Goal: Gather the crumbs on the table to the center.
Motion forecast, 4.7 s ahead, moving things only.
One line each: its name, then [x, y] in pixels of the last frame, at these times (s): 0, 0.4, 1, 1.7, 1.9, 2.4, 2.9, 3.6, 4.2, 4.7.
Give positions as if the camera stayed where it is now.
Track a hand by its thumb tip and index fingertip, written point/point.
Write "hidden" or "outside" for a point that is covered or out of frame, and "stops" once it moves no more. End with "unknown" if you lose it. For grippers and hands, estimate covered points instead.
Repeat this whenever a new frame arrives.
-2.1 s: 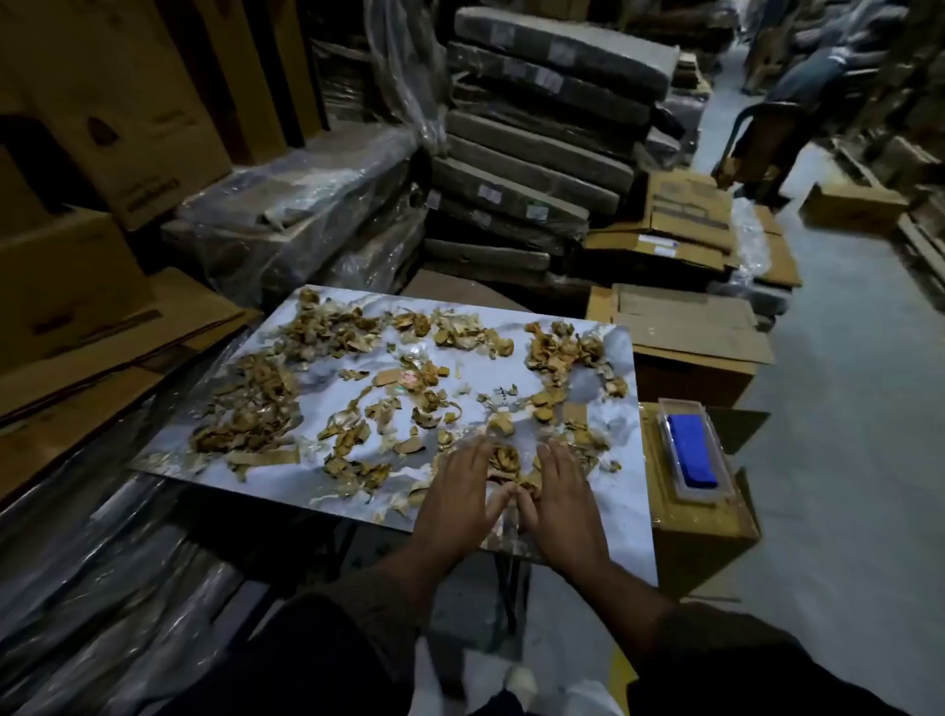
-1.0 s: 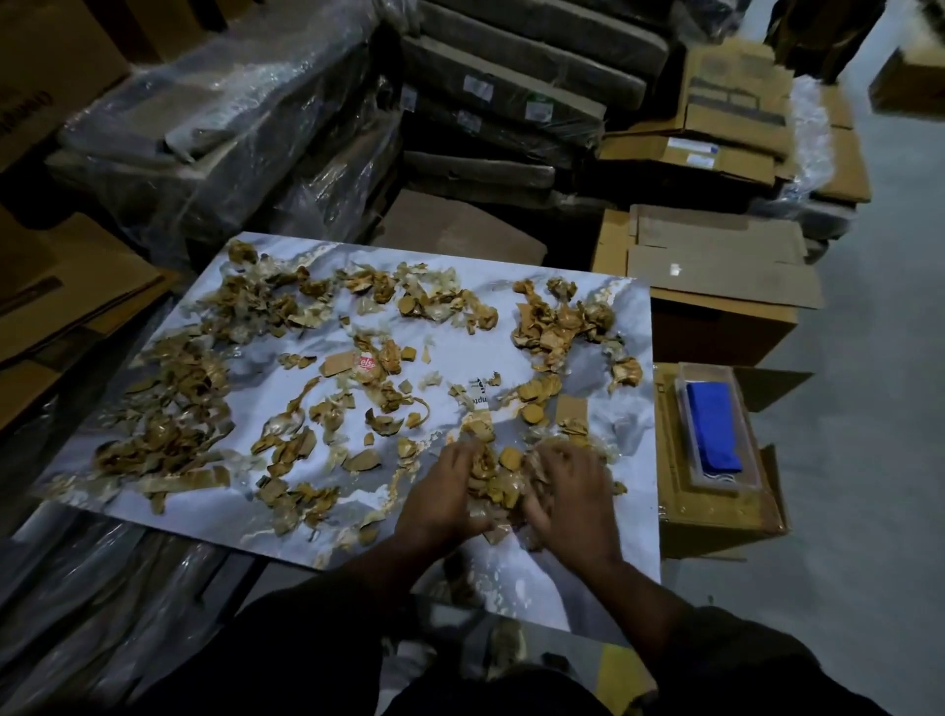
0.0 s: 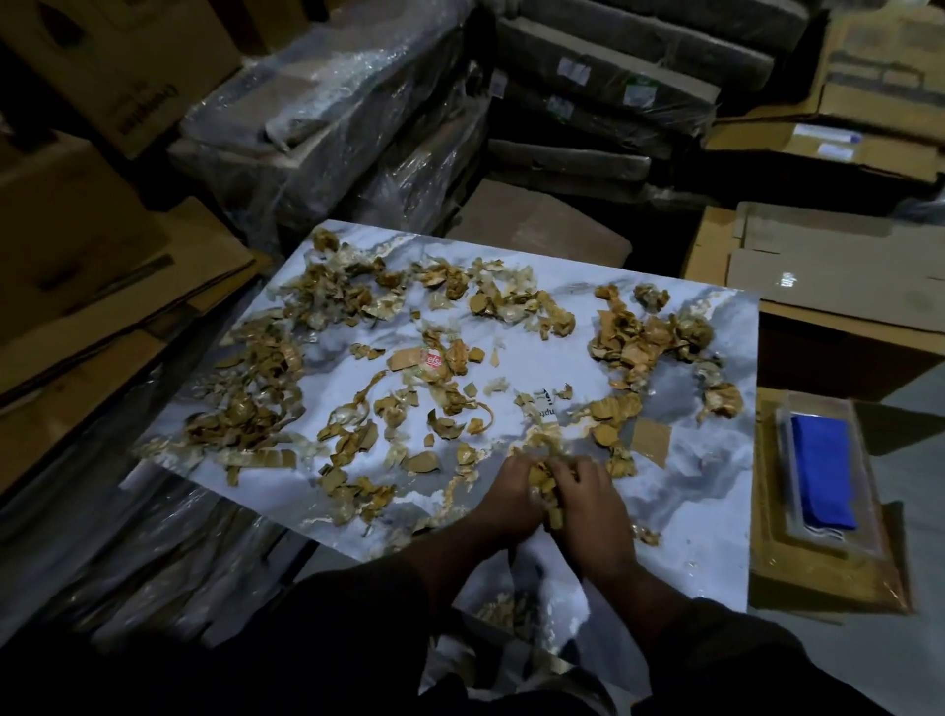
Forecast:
bunch of brown and pale scraps: [545, 483] [518, 432] [429, 344] [415, 364] [416, 364] [407, 369] [424, 384] [422, 427] [430, 420] [431, 408]
left hand: [541, 502]/[546, 479] [530, 411]/[517, 429] [408, 330]/[416, 322] [386, 358]/[380, 336] [387, 363]/[386, 340] [360, 399]/[352, 378] [397, 449]/[384, 429] [356, 480]/[343, 451] [413, 471]/[419, 443] [412, 459]/[414, 413]
right hand: [557, 514]/[550, 462] [521, 442]/[515, 418] [424, 355]/[431, 317] [417, 398]/[442, 349] [421, 382]/[444, 348] [423, 401]/[433, 350] [536, 490]/[557, 478] [427, 491]/[472, 440] [412, 484]/[449, 427] [401, 476]/[440, 409]

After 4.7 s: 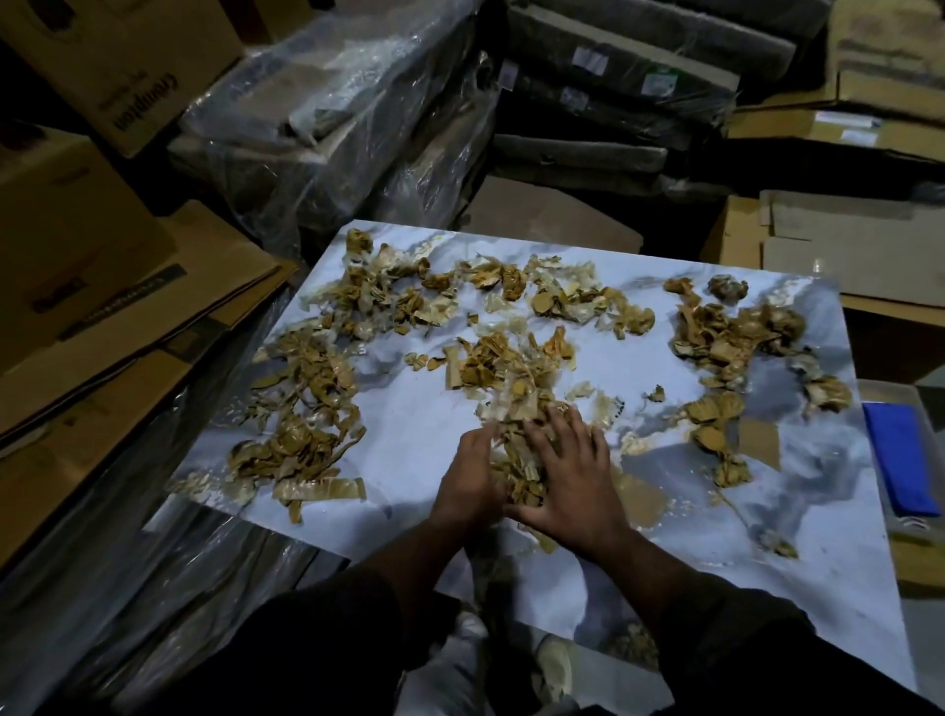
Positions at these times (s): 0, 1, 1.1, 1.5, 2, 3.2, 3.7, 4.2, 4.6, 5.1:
bunch of brown and pale scraps: [517, 421] [503, 363] [498, 360] [500, 367] [499, 364] [516, 372] stops
left hand: [502, 479]/[495, 427] [465, 319]/[463, 314] [465, 311]/[469, 309] [488, 350]/[491, 338] [472, 338]/[469, 316] [476, 346]/[457, 329] [515, 308]/[498, 297] [686, 367]/[669, 339] [726, 346]/[704, 312] [747, 361]/[736, 334]
right hand: [500, 500]/[528, 422] [525, 411]/[521, 377] [518, 388]/[514, 357] [502, 397]/[500, 362] [517, 400]/[531, 331] [576, 372]/[598, 360] [625, 375]/[647, 368] [694, 419]/[728, 406] [754, 338]/[796, 312] [791, 342]/[788, 317]

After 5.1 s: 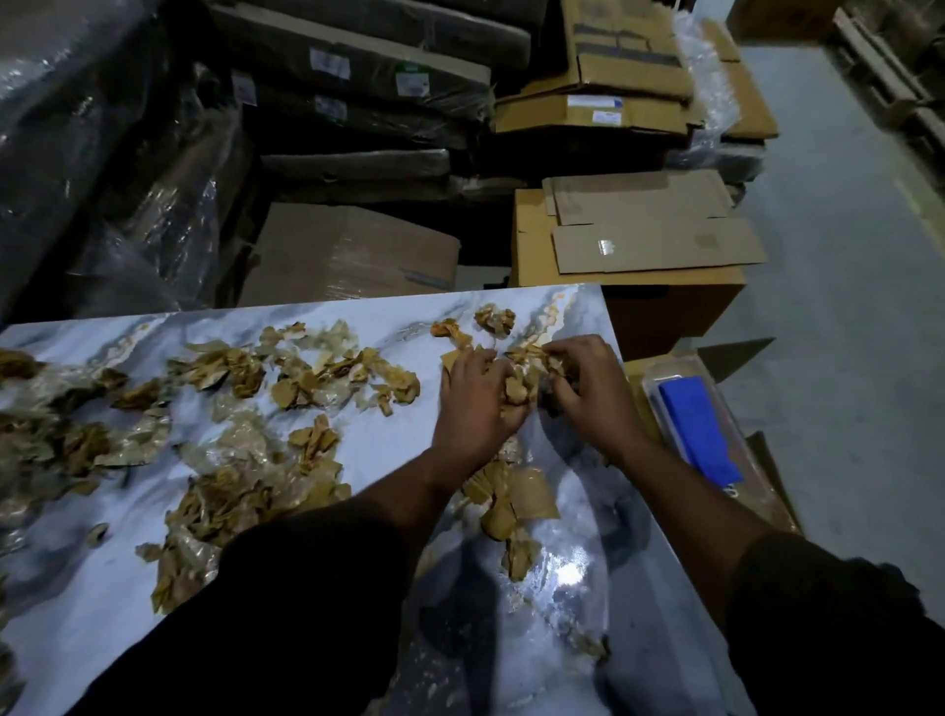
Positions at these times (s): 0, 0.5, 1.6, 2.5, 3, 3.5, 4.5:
bunch of crumpled brown scraps: [520, 381] [501, 419] [482, 466] [289, 417] [249, 492] [248, 498] hidden
left hand: [525, 405]/[510, 374] [479, 422]/[486, 404] [458, 463]/[468, 439] [228, 422]/[240, 383] [199, 498]/[213, 464] [209, 500]/[212, 462] [292, 532]/[250, 467]
right hand: [557, 377]/[549, 348] [519, 440]/[519, 422] [470, 504]/[490, 443] [272, 450]/[257, 416] [240, 517]/[225, 470] [220, 549]/[219, 459] [445, 465]/[475, 423]

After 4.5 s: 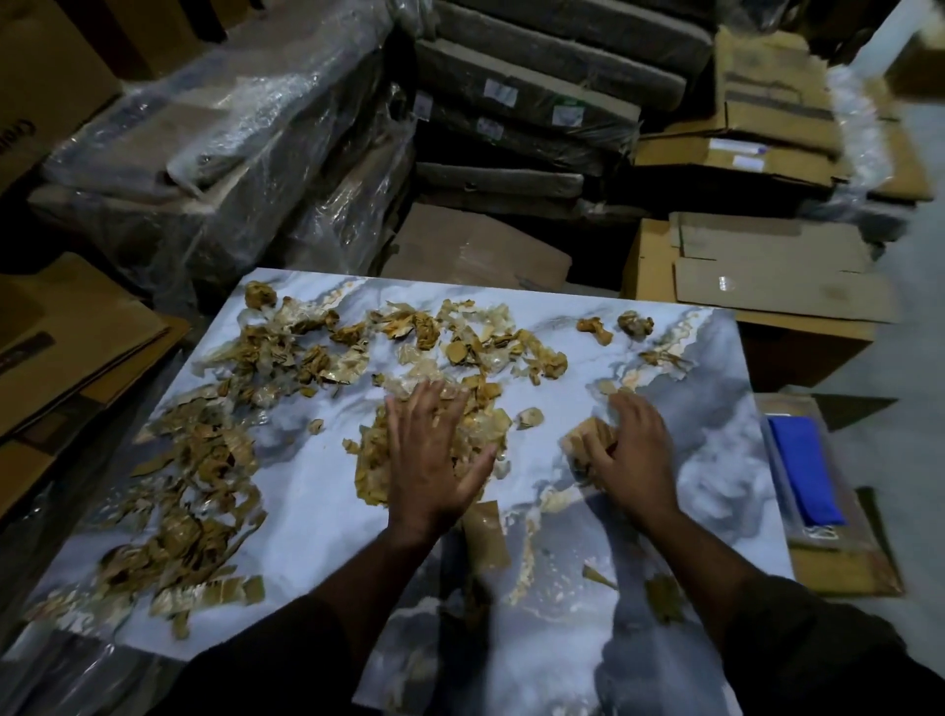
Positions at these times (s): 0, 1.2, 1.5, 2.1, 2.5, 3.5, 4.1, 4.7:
left hand: [490, 441]/[464, 390] [620, 589]/[611, 541] [628, 542]/[612, 529] [600, 437]/[599, 436] [596, 400]/[595, 386] [584, 377]/[575, 340] [581, 418]/[580, 402] [582, 421]/[577, 392]
right hand: [590, 428]/[614, 402] [631, 609]/[646, 561] [644, 567]/[648, 562] [642, 385]/[640, 396] [663, 339]/[667, 331] [647, 368]/[632, 354] [578, 433]/[604, 372] [575, 437]/[584, 419]

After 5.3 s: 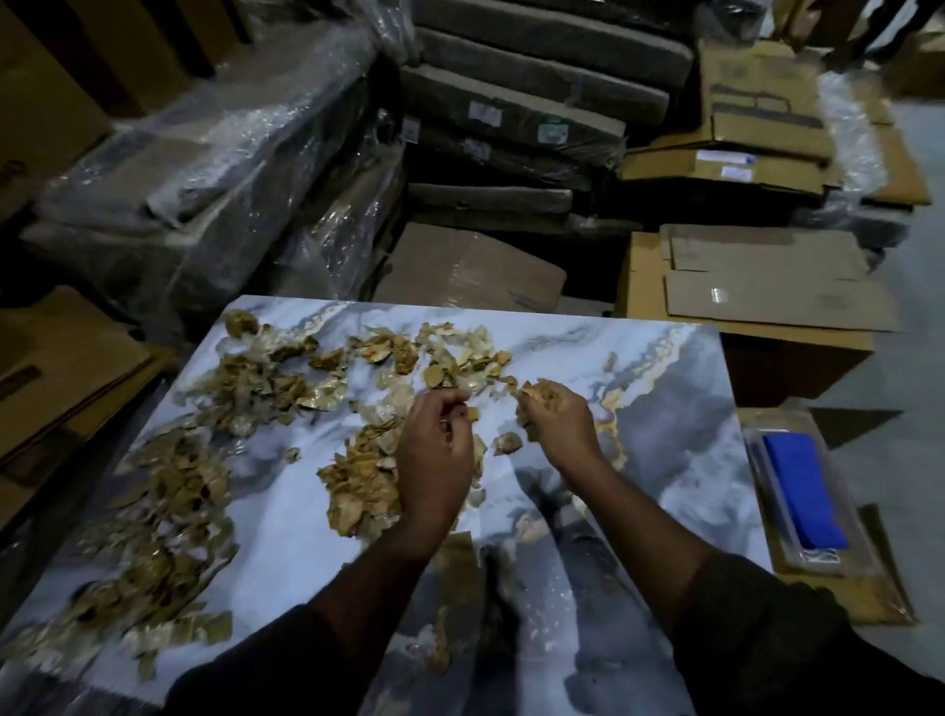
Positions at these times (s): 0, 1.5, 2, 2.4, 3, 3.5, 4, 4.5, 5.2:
bunch of brown and pale scraps: [381, 475] [409, 475] [395, 470] [399, 483] stops
rectangular cardboard strip: [459, 565] [459, 565] [459, 565] [459, 565] [478, 557] [439, 466] [455, 477] stops
left hand: [454, 411]/[467, 396] [352, 442]/[363, 414] [341, 435]/[350, 410] [347, 439]/[359, 415] [344, 495]/[333, 460] [336, 514]/[328, 477] [334, 547]/[308, 510] [325, 551]/[307, 513] [222, 537]/[222, 513]
right hand: [519, 394]/[523, 415] [365, 481]/[378, 419] [366, 458]/[381, 405] [524, 460]/[524, 453] [480, 566]/[486, 563] [437, 487]/[434, 461] [417, 629]/[426, 609] [447, 547]/[438, 547] [319, 515]/[325, 500]

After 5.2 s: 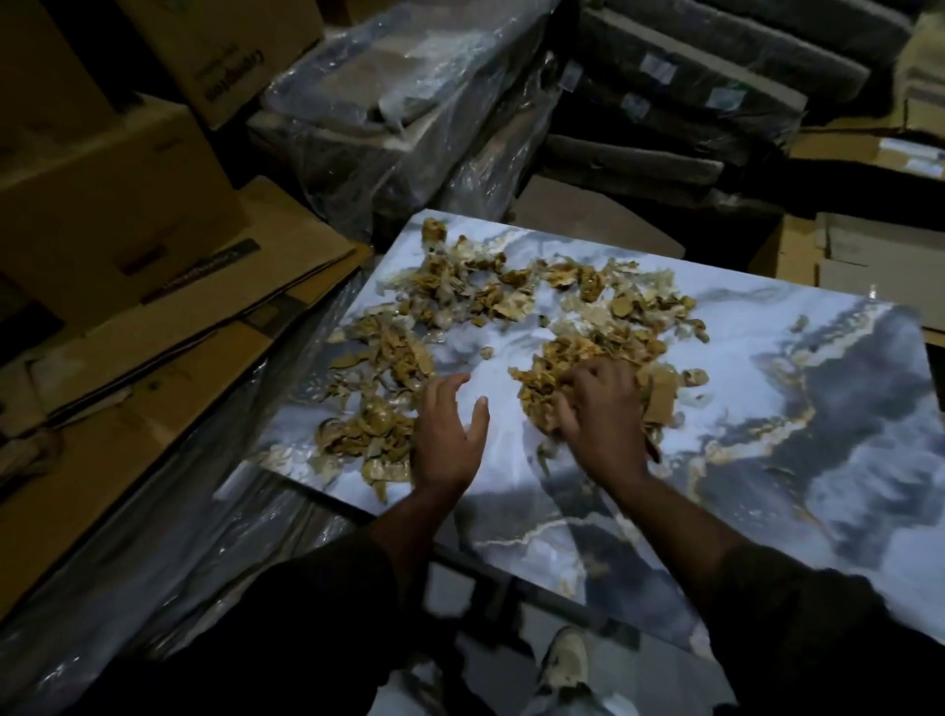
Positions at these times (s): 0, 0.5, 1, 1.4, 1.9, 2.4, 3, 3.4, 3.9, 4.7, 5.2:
bunch of brown and pale scraps: [598, 387] [598, 387] [598, 387] [598, 387] [598, 387] [598, 387] [598, 387] [598, 387] [598, 387] [598, 387] [577, 385]
bunch of curled brown scraps: [366, 435] [362, 432] [402, 411] [424, 420] [452, 379] [579, 304] [591, 356] [595, 352] [598, 359] [602, 344] [570, 327]
left hand: [481, 395]/[469, 379] [354, 418]/[339, 392] [398, 415]/[377, 370] [421, 417]/[410, 394] [437, 345]/[436, 359] [566, 265]/[570, 284] [594, 319]/[592, 320] [593, 316]/[586, 313] [588, 333]/[600, 316] [584, 317]/[594, 303] [541, 303]/[552, 288]
right hand: [564, 394]/[568, 384] [344, 464]/[362, 405] [375, 432]/[409, 367] [409, 433]/[423, 411] [445, 378]/[446, 364] [570, 312]/[579, 279] [585, 363]/[605, 341] [586, 347]/[619, 317] [607, 343]/[617, 321] [595, 337]/[626, 315] [553, 310]/[582, 285]

